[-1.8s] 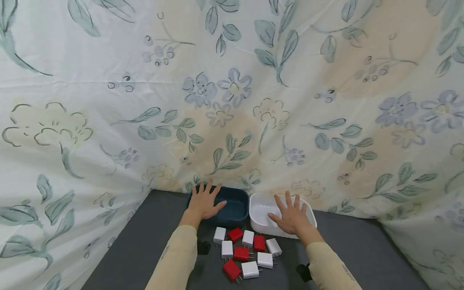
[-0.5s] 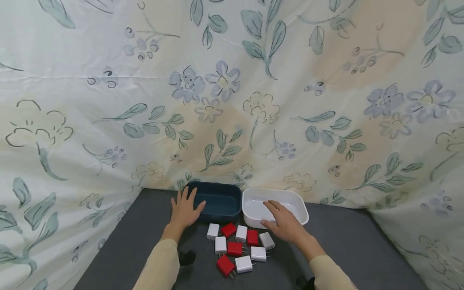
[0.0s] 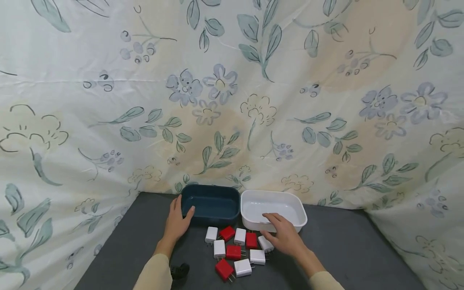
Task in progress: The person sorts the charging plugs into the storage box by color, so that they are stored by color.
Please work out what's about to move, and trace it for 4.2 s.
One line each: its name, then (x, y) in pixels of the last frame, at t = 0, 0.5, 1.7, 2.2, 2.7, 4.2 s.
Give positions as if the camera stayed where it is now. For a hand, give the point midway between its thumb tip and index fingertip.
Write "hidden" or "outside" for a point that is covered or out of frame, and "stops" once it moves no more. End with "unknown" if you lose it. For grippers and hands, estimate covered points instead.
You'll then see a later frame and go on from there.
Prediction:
white charging plug: (265, 244) (265, 244) (265, 241) (265, 241) (266, 242) (271, 221)
right hand: (263, 224) (266, 231) (267, 242) (267, 240) (268, 241) (274, 220)

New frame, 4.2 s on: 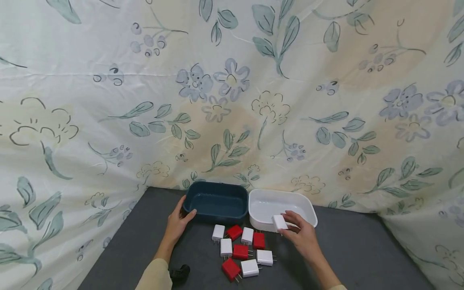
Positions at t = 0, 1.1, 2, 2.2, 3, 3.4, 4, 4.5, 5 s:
white charging plug: (280, 222) (281, 209) (265, 211) stops
right hand: (283, 222) (286, 207) (286, 207) (283, 211) (279, 226) (274, 238) (271, 248) (270, 253) (270, 255)

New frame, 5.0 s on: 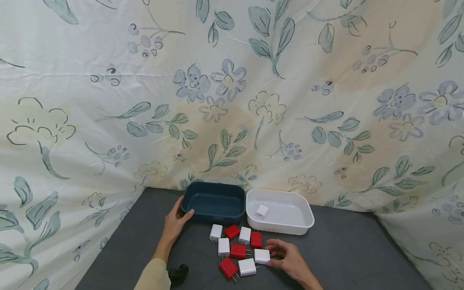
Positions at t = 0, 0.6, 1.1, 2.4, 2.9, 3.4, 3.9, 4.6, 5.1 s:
white charging plug: (262, 256) (265, 252) (270, 243) (276, 215) (276, 213) (277, 211) (278, 209) (278, 206) (277, 217)
right hand: (267, 254) (271, 250) (276, 241) (283, 215) (284, 213) (285, 211) (286, 209) (286, 206) (289, 201)

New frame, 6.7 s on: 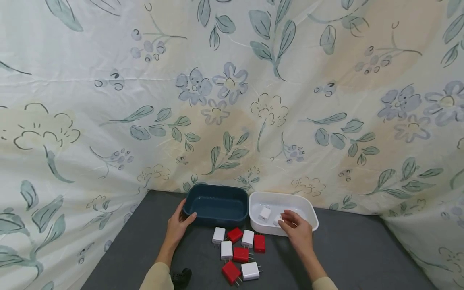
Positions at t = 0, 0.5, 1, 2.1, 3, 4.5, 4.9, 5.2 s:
right hand: (283, 217) (280, 221) (273, 228) (265, 237) stops

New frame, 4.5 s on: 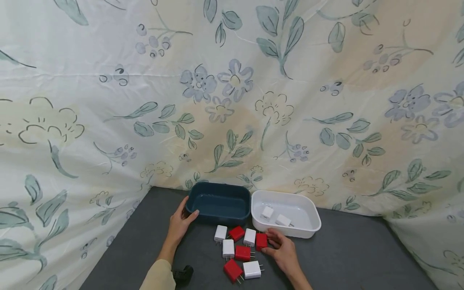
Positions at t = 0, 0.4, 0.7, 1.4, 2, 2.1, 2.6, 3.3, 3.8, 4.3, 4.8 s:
red charging plug: (261, 241) (261, 240) (261, 239) (256, 235) (253, 230) (252, 229) (249, 223) (245, 217) (244, 214) (242, 213) (235, 214)
right hand: (266, 241) (266, 240) (266, 239) (261, 234) (258, 228) (257, 227) (254, 220) (251, 215) stops

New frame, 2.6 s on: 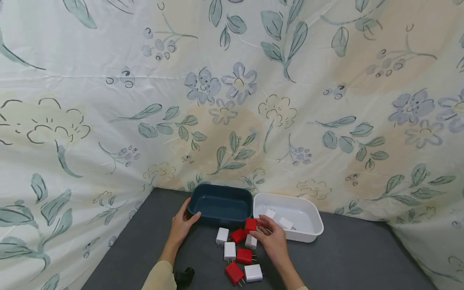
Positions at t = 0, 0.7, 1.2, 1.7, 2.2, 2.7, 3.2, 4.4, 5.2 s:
red charging plug: (251, 226) (247, 219) (246, 216) (244, 216) (237, 216) stops
right hand: (256, 223) (253, 217) (252, 214) (251, 212) (254, 215) (257, 219) (256, 228) (256, 238) (257, 241)

